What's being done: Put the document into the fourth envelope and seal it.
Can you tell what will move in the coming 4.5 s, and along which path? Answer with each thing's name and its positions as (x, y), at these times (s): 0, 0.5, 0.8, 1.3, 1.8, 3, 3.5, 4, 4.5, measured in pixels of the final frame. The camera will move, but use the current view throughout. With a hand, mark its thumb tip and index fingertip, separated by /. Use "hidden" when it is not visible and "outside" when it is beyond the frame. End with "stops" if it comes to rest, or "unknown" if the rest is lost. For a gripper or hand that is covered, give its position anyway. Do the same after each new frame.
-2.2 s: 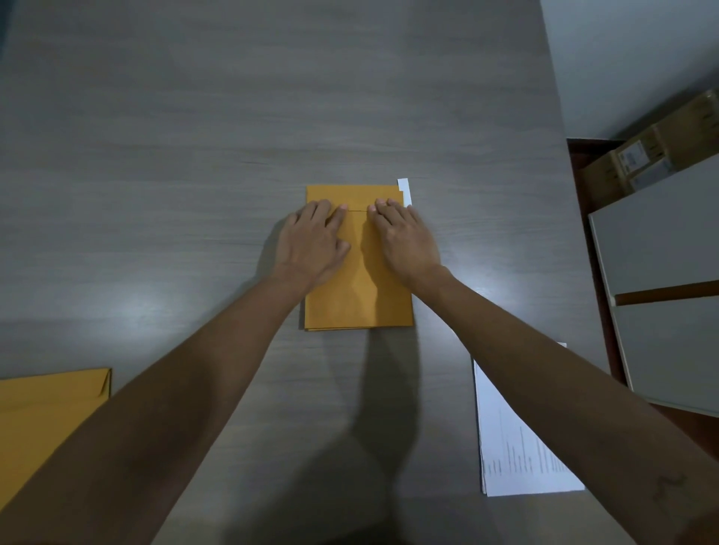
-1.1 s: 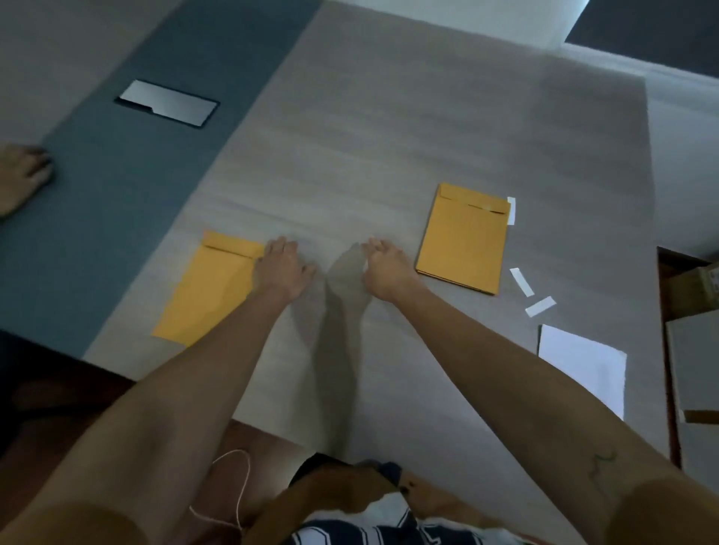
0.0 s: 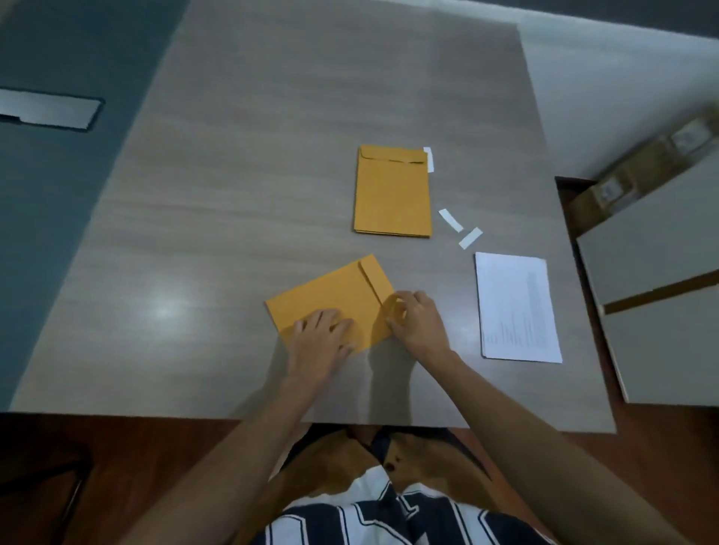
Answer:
yellow envelope: (334, 303) (351, 310) (350, 312) (345, 315) (336, 315) (328, 311) stops
white printed document sheets: (517, 307) (517, 307) (517, 307) (517, 307) (517, 307) (539, 317) stops
left hand: (347, 354)/(340, 332) (367, 357)/(355, 342) (375, 350)/(365, 317) (385, 337)/(378, 284) (455, 299)/(447, 279) (511, 300)/(500, 298) (515, 299)/(499, 292) (517, 292)/(496, 277) (528, 302)/(514, 292)
right hand: (390, 319)/(397, 298) (443, 315)/(441, 318) (437, 314)/(437, 309) (435, 312)/(435, 311) (509, 283)/(521, 280) (532, 325)/(561, 310) stops

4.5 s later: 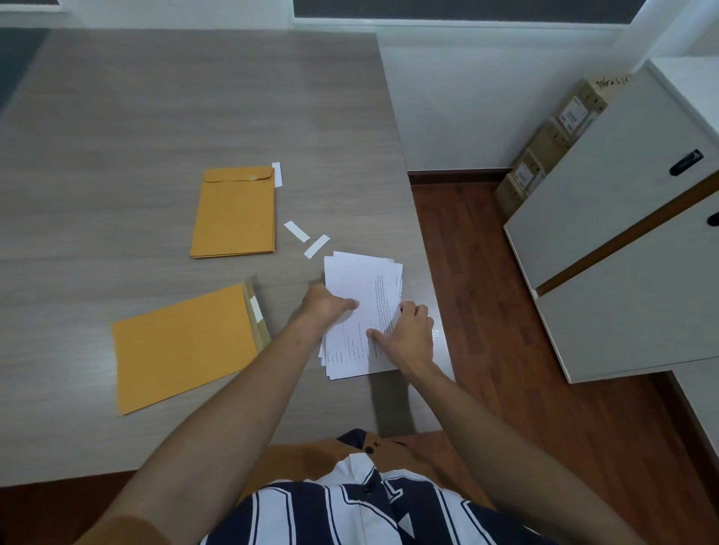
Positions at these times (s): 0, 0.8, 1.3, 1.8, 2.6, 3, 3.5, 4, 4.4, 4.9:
white printed document sheets: (363, 315) (362, 314) (361, 316) (363, 321) (331, 267) (357, 295) (358, 326) (363, 331) (329, 326) (290, 310)
left hand: (358, 302)/(346, 294) (346, 303)/(343, 294) (354, 303)/(343, 300) (358, 311)/(347, 305) (283, 267)/(271, 250) (324, 292)/(327, 265) (318, 319)/(323, 309) (319, 319)/(324, 318) (279, 313)/(291, 297) (250, 329)/(205, 314)
right hand: (368, 326)/(401, 304) (369, 326)/(401, 305) (368, 327)/(400, 305) (363, 331)/(394, 306) (361, 293)/(375, 277) (389, 312)/(407, 298) (374, 346)/(398, 339) (376, 349)/(405, 338) (346, 333)/(361, 318) (316, 308)/(331, 300)

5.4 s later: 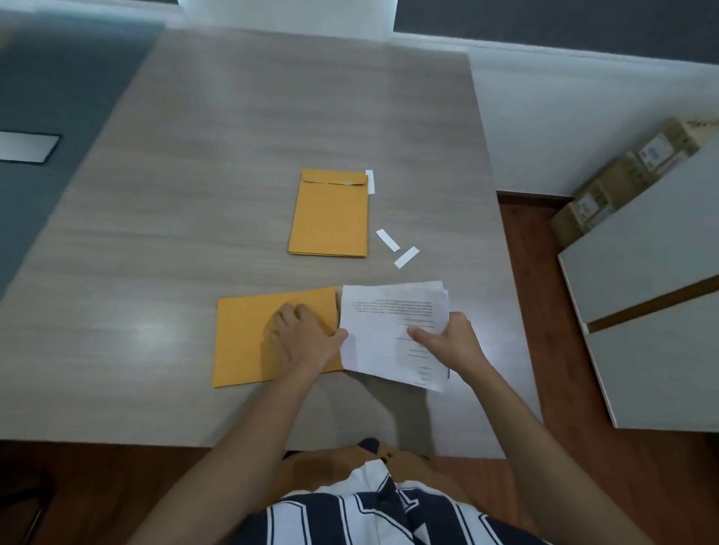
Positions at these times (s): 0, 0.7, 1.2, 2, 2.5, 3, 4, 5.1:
yellow envelope: (270, 337) (276, 336) (282, 337) (297, 335) (305, 335) stops
white printed document sheets: (393, 334) (374, 327) (370, 327) (364, 325) hidden hidden hidden hidden
left hand: (344, 329)/(301, 311) (337, 361)/(307, 288) (326, 378)/(333, 285) (342, 372)/(341, 278) (349, 372)/(349, 278) (341, 372)/(343, 283) (343, 375)/(342, 302) (343, 375)/(342, 302)
right hand: (412, 329)/(417, 321) (388, 317)/(392, 312) (382, 322)/(378, 314) (360, 308)/(358, 319) (359, 315)/(353, 319) (390, 298)/(390, 299) (368, 320)/(368, 307) (363, 320)/(365, 307)

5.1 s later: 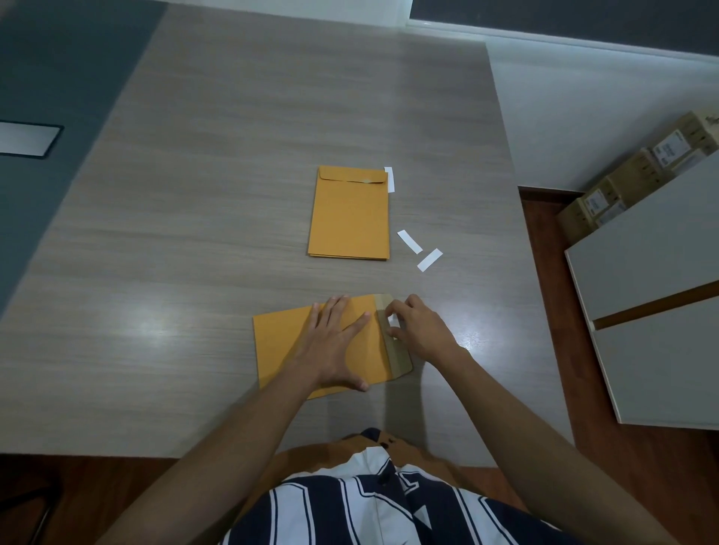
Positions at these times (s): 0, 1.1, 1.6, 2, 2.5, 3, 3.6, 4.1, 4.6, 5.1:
yellow envelope: (324, 345) (326, 346) (325, 346) (325, 346) (326, 346) (325, 347) (326, 346) (327, 345) (354, 365) (356, 379)
white adhesive backing strip: (393, 323) (394, 322) (394, 321) (394, 322) (394, 321) (393, 320) (392, 327) (430, 271) (438, 277) (438, 277)
left hand: (370, 384)/(366, 308) (371, 385)/(366, 308) (371, 385)/(366, 308) (370, 384)/(366, 308) (371, 384)/(367, 307) (371, 384)/(367, 307) (372, 384)/(367, 307) (375, 381)/(364, 305) (374, 350)/(351, 304) (345, 348)/(361, 302)
right hand: (388, 326)/(389, 312) (384, 320)/(392, 313) (384, 320)/(390, 312) (390, 322)/(391, 311) (383, 317)/(390, 311) (390, 320)/(387, 305) (394, 311)/(395, 312) (440, 276)/(442, 271) (402, 333)/(405, 302) (384, 349)/(385, 332)

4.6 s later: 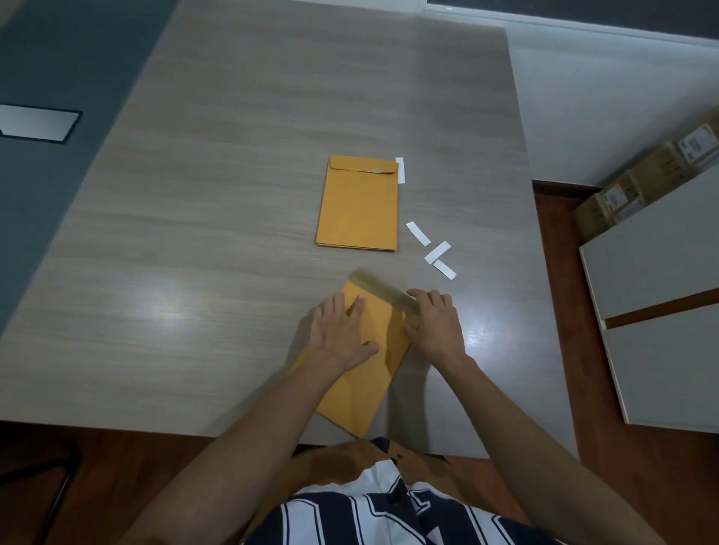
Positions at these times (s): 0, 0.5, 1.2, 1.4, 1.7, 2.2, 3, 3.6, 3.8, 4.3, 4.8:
yellow envelope: (357, 354) (359, 367) (361, 364) (363, 365) (360, 365) (359, 366) (364, 370) (360, 229) (364, 205) (364, 208) (355, 241)
stack of yellow envelopes: (359, 202) (359, 202) (359, 202) (359, 202) (359, 202) (359, 202) (359, 202) (359, 202) (359, 202) (359, 202) (312, 261)
left hand: (378, 340)/(357, 294) (349, 337)/(367, 292) (350, 338)/(361, 297) (356, 333)/(361, 296) (387, 346)/(390, 313) (349, 321)/(348, 291) (363, 314)/(356, 300) (338, 182)/(330, 178) (339, 161)/(331, 156) (354, 167)/(349, 148) (343, 203)/(336, 183)
right hand: (407, 325)/(410, 293) (388, 340)/(389, 323) (400, 357)/(402, 323) (400, 357)/(404, 327) (403, 353)/(407, 334) (405, 351)/(404, 327) (392, 314)/(397, 307) (385, 183)/(392, 177) (383, 159)/(391, 154) (380, 165)/(385, 157) (362, 191)/(369, 178)

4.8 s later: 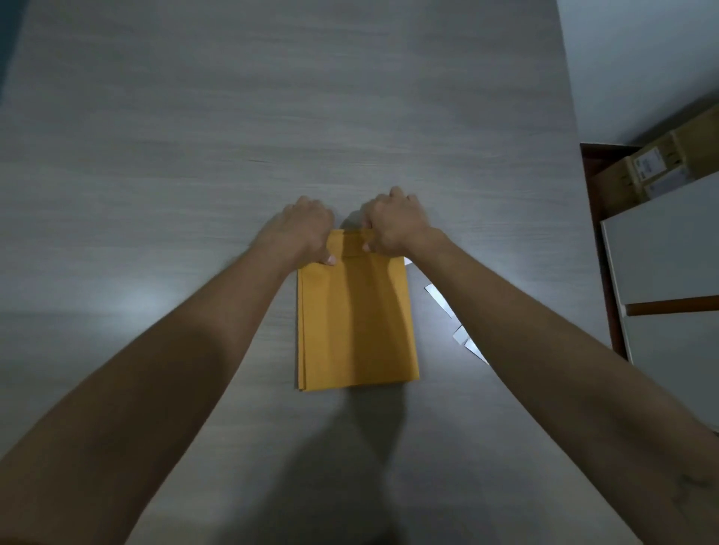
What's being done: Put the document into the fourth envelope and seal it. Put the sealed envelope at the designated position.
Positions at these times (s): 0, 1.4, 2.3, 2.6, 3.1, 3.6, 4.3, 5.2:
yellow envelope: (357, 311) (357, 457) (353, 440) (356, 451) (356, 444) (356, 440) (358, 435) (598, 538)
stack of yellow envelopes: (301, 315) (304, 381) (363, 254) (366, 283) (367, 279) (366, 273) (364, 257) hidden
left hand: (337, 260)/(324, 226) (336, 402)/(318, 364) (327, 393)/(316, 375) (335, 440)/(328, 413) (340, 421)/(332, 407) (346, 423)/(332, 401) (347, 396)/(331, 377) (634, 500)/(596, 442)
right hand: (362, 242)/(370, 217) (374, 391)/(383, 371) (400, 410)/(412, 382) (397, 425)/(401, 389) (396, 425)/(398, 375) (394, 420)/(398, 364) (390, 397)/(399, 361) (664, 536)/(661, 498)

